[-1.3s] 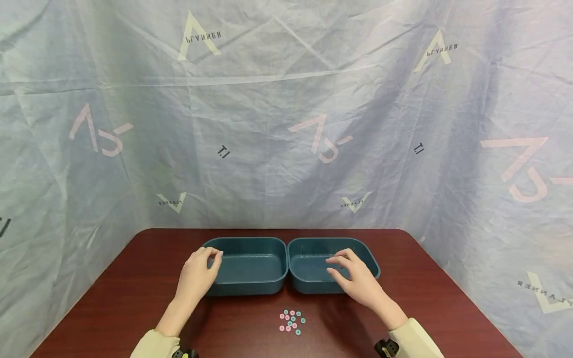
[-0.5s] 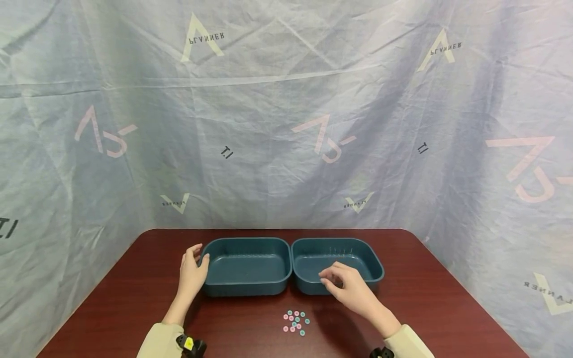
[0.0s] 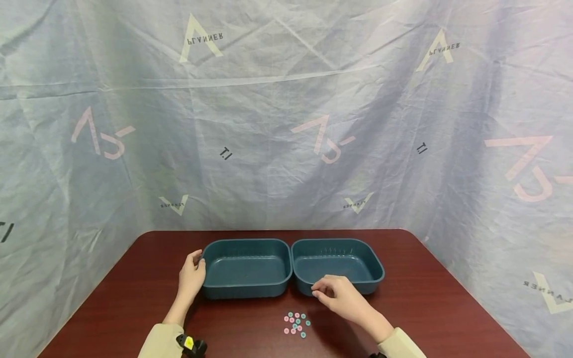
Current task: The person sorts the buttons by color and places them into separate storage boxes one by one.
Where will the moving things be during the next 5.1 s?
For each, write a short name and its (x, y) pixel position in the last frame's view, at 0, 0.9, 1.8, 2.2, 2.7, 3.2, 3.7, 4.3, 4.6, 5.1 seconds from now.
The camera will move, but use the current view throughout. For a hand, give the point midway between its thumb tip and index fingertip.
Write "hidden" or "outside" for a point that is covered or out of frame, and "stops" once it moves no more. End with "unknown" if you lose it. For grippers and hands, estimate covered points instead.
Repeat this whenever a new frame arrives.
small blue button: (303, 316) (303, 316) (302, 316) (303, 316) (303, 315) (305, 313) (299, 303) (292, 283) (286, 275) (277, 269)
right hand: (313, 294) (304, 304) (302, 316) (302, 317) (304, 316) (307, 311) (300, 303) (293, 282) (289, 276) (279, 269)

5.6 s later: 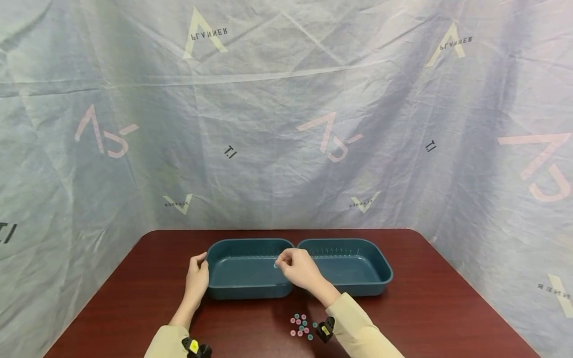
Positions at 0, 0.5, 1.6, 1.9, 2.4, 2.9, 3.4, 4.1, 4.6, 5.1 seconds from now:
small blue button: (276, 266) (268, 264) (264, 262) (265, 261) (264, 260) (264, 259) (267, 270) stops
right hand: (277, 265) (270, 262) (268, 261) (267, 261) (265, 260) (264, 260) (265, 259) (272, 260) (282, 266) (287, 277)

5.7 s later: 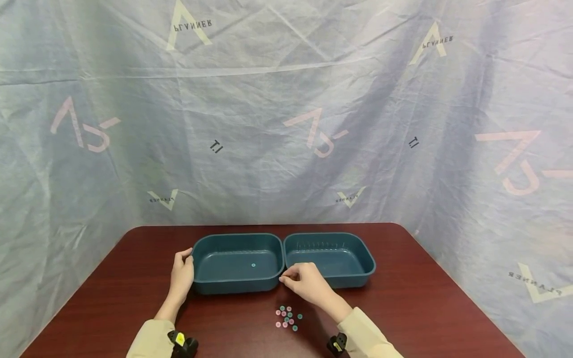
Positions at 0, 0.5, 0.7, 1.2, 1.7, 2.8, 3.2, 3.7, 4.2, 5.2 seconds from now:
small blue button: (299, 316) (299, 316) (299, 316) (299, 316) (299, 316) (301, 318) (301, 318) (301, 316) (297, 307) (275, 272)
right hand: (281, 280) (290, 287) (292, 291) (297, 301) (299, 310) (302, 321) (303, 321) (304, 316) (301, 308) (276, 273)

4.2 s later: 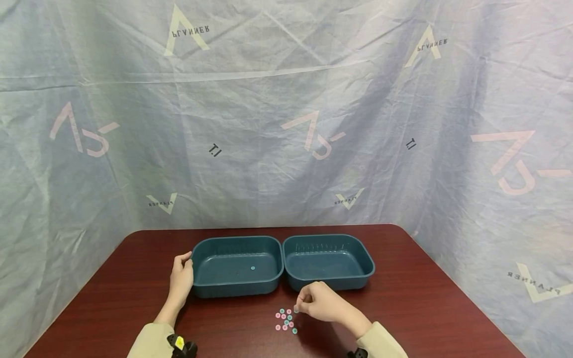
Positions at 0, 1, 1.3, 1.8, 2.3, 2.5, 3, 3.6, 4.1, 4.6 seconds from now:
small blue button: (295, 309) (274, 274) (268, 268) (261, 263) (255, 261) (253, 259) (251, 259) (246, 261) (244, 261) (247, 276)
right hand: (300, 310) (275, 275) (271, 268) (265, 264) (259, 261) (257, 260) (255, 259) (249, 260) stops

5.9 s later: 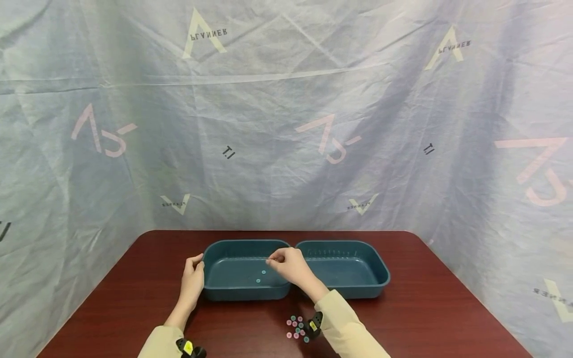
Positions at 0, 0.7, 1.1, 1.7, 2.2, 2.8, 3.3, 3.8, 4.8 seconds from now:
right hand: (267, 262) (283, 279) (290, 285) (297, 297) (302, 305) (303, 312) (301, 319) (302, 324) (302, 327)

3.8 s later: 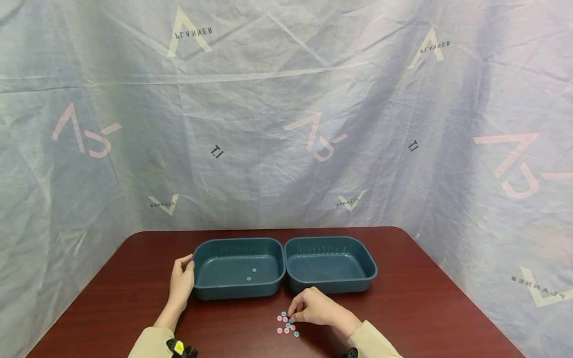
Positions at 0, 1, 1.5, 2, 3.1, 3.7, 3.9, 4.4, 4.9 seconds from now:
small blue button: (291, 320) (292, 321) (294, 322) (297, 321) (292, 295) (283, 279) (279, 274) (275, 265) (269, 261)
right hand: (291, 320) (292, 323) (297, 321) (300, 320) (295, 295) (286, 279) (281, 274) (278, 266) (271, 260)

